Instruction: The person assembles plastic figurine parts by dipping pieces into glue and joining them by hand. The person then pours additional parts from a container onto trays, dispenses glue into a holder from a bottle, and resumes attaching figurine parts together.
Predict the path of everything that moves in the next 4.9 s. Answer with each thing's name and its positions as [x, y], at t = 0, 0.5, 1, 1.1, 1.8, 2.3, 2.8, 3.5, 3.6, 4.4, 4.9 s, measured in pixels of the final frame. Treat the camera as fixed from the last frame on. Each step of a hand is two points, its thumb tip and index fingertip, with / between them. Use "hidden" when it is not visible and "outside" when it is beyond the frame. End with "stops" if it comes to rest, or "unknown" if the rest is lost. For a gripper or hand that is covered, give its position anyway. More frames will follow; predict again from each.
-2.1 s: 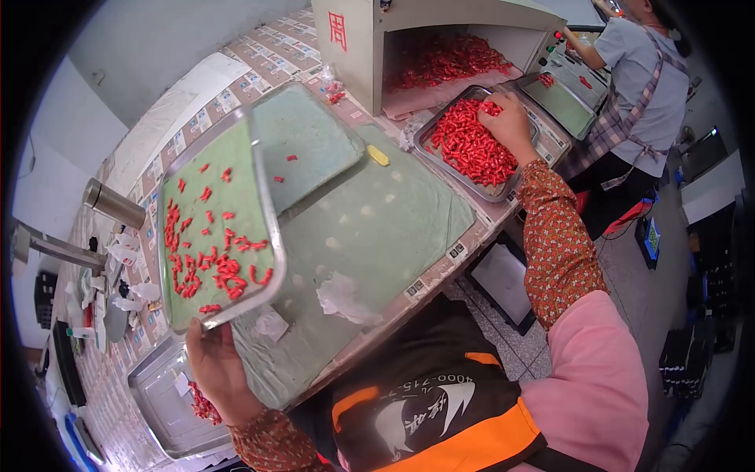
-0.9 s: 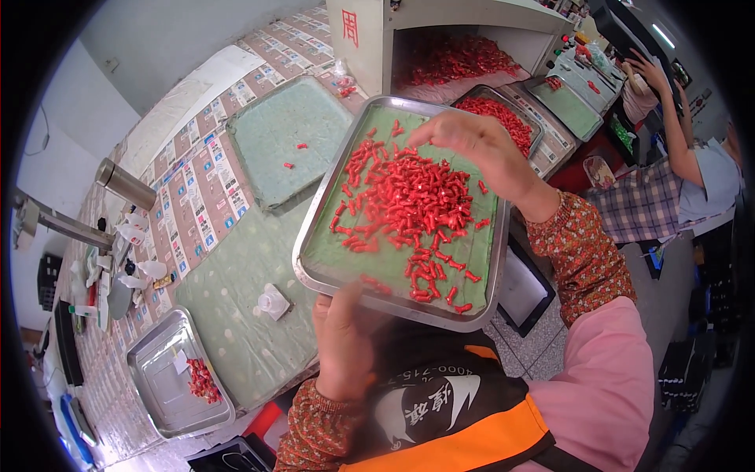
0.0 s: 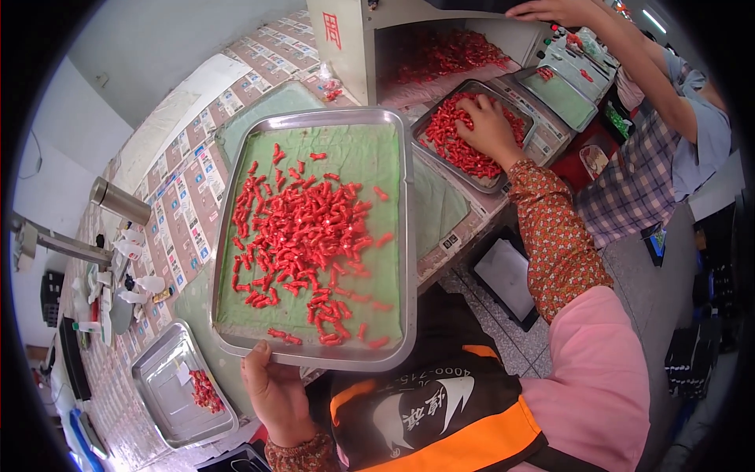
steel tray with green liner: [316, 234] [341, 231] [358, 230] [351, 236] [301, 244] [226, 248] [263, 253] [267, 268] [263, 271] [170, 259] [173, 241]
handful of red plastic parts: [472, 118] [495, 81] [366, 179] [348, 188] hidden hidden hidden hidden hidden hidden hidden
handful of red plastic parts: hidden hidden hidden hidden hidden [478, 116] [481, 102] [262, 207] [238, 211] [238, 163] [423, 136]
left hand: [258, 348]/[258, 333] [281, 329]/[283, 316] [308, 313]/[308, 298] [306, 318]/[307, 303] [262, 340]/[262, 321] [207, 360]/[203, 339] [232, 353]/[232, 339] [249, 345]/[249, 333] [247, 348]/[247, 335] [192, 313]/[190, 306] [187, 282]/[186, 279]
right hand: [455, 123]/[460, 104] [480, 78]/[485, 74] [350, 185]/[351, 173] [335, 199]/[333, 182] [402, 185]/[383, 168] [470, 125]/[475, 105] [472, 93]/[480, 96] [255, 193]/[269, 201] [233, 207]/[247, 212] [221, 141]/[235, 163] [409, 101]/[413, 122]

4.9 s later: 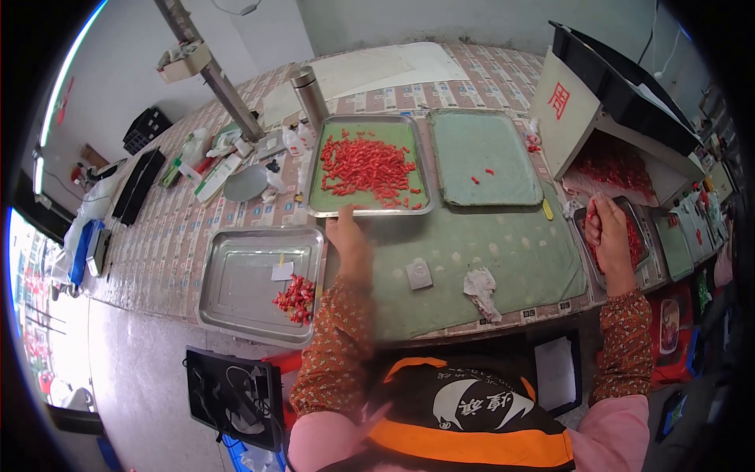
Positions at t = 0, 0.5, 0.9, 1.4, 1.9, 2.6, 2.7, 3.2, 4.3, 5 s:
steel tray with green liner: [369, 165] [383, 169] stops
black plastic bin with white liner: [623, 92] [623, 92] [623, 92] [627, 94] [641, 115] [584, 115] [570, 112] [546, 97] [531, 87] [528, 81]
handful of red plastic parts: [596, 224] [618, 227] hidden hidden hidden hidden hidden hidden hidden hidden
left hand: [351, 203]/[350, 200] [347, 210]/[352, 208] [348, 227]/[352, 229] [343, 242]/[347, 238] [375, 229]/[380, 225] [509, 246]/[520, 237] [504, 244]/[515, 235] [495, 255]/[506, 252] [455, 277]/[466, 274] [445, 273]/[456, 269]
right hand: [601, 196]/[595, 211] [618, 221]/[623, 221] [682, 142]/[674, 156] [665, 114]/[667, 125] [700, 157]/[697, 159] [658, 122]/[659, 129] [646, 115]/[648, 124] [594, 80]/[609, 95] [543, 37]/[561, 40] [524, 23]/[542, 21]

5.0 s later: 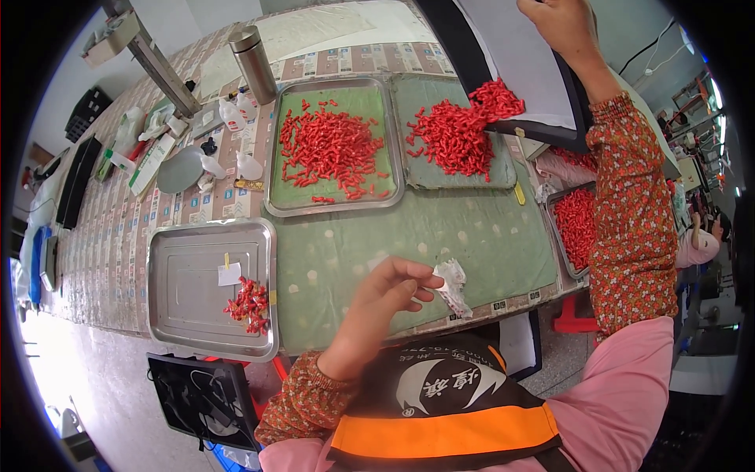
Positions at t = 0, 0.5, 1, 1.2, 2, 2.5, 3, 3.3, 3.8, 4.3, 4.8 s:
black plastic bin with white liner: [513, 57] [509, 60] [519, 65] [528, 64] [542, 67] [600, 123] [628, 339] [590, 395] [463, 406] [491, 410] [532, 413]
left hand: [413, 279]/[424, 273] [413, 281]/[424, 275] [415, 285]/[427, 277] [413, 288]/[426, 281] [406, 282]/[417, 275] [402, 302]/[414, 294] [399, 339]/[409, 333] [402, 351]/[410, 347] [438, 366]/[444, 360] [439, 368]/[445, 364] [421, 376]/[430, 370]
right hand: outside/[553, 1] [531, 10]/[553, 13] [557, 14]/[584, 20] [539, 8]/[563, 13] [571, 24]/[603, 30] [707, 120]/[706, 115] [650, 401]/[649, 395] [576, 444]/[576, 442] [462, 425]/[463, 423] [474, 402]/[477, 401] [488, 353]/[487, 344]

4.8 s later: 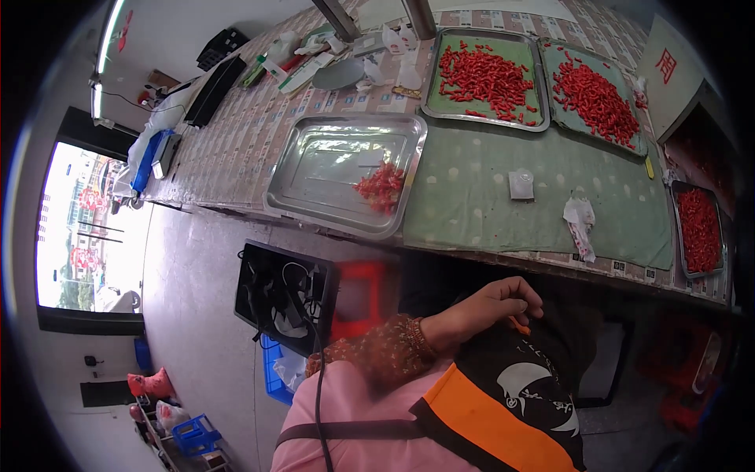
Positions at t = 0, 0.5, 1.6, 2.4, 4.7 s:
black plastic bin with white liner: [584, 432] [648, 450] [237, 155] [233, 162] [238, 151]
left hand: [526, 307]/[536, 305] [523, 300]/[534, 300] [475, 284]/[485, 275] [460, 295]/[473, 277] [468, 261]/[480, 259]
right hand: [575, 353]/[577, 345] [638, 366]/[632, 352] [241, 113]/[249, 107] [251, 167]/[257, 162] [664, 145]/[657, 150]

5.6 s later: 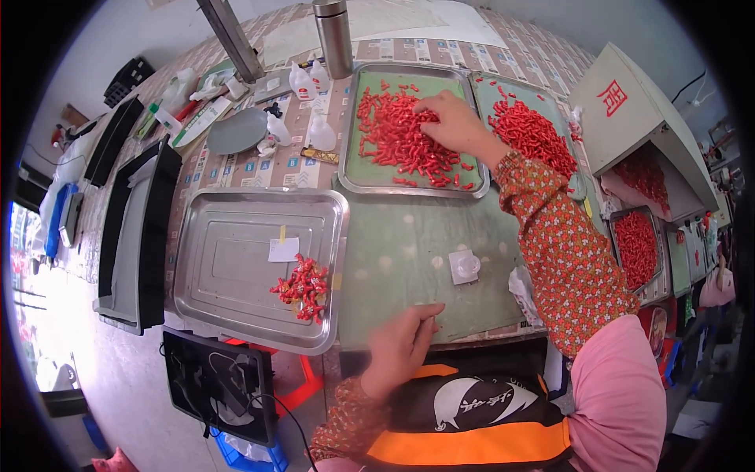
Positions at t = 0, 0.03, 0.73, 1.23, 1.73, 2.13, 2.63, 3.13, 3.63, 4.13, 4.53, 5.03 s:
left hand: [427, 318]/[436, 308] [428, 319]/[437, 309] [407, 309]/[414, 298] [404, 305]/[412, 294] [406, 305]/[415, 296] [400, 310]/[409, 300] [396, 313]/[404, 302] [396, 312]/[402, 302] [402, 315]/[408, 304] [410, 313]/[416, 301] stops
right hand: [425, 125]/[419, 110] [425, 131]/[417, 116] [566, 209]/[566, 199] [611, 242]/[613, 225] [607, 217]/[614, 201] [532, 140]/[544, 119] [512, 157]/[524, 126] [585, 143]/[583, 139] [539, 107]/[535, 99] [518, 136]/[513, 114] [543, 162]/[537, 139] [550, 235]/[552, 232]

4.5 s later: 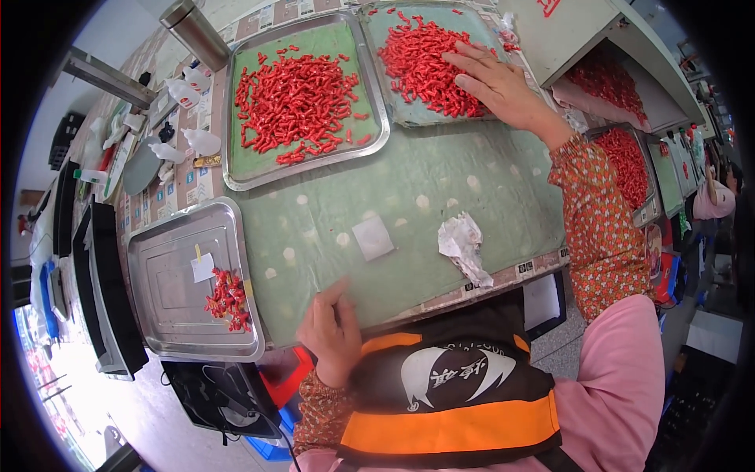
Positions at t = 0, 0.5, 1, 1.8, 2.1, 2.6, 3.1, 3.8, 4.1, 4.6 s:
translucent glue squeeze bottle: [203, 142] [203, 142] [203, 142] [203, 142] [203, 142] [209, 133] [222, 135] [421, 226] [420, 228] [420, 221]
right hand: [463, 84]/[452, 58] [486, 172]/[488, 168] [452, 245]/[447, 231] [438, 199]/[430, 191] [300, 158]/[289, 148] [217, 140]/[216, 112] [234, 140]/[232, 119] [443, 239]/[429, 208] [444, 239]/[424, 209] [441, 234]/[425, 203]

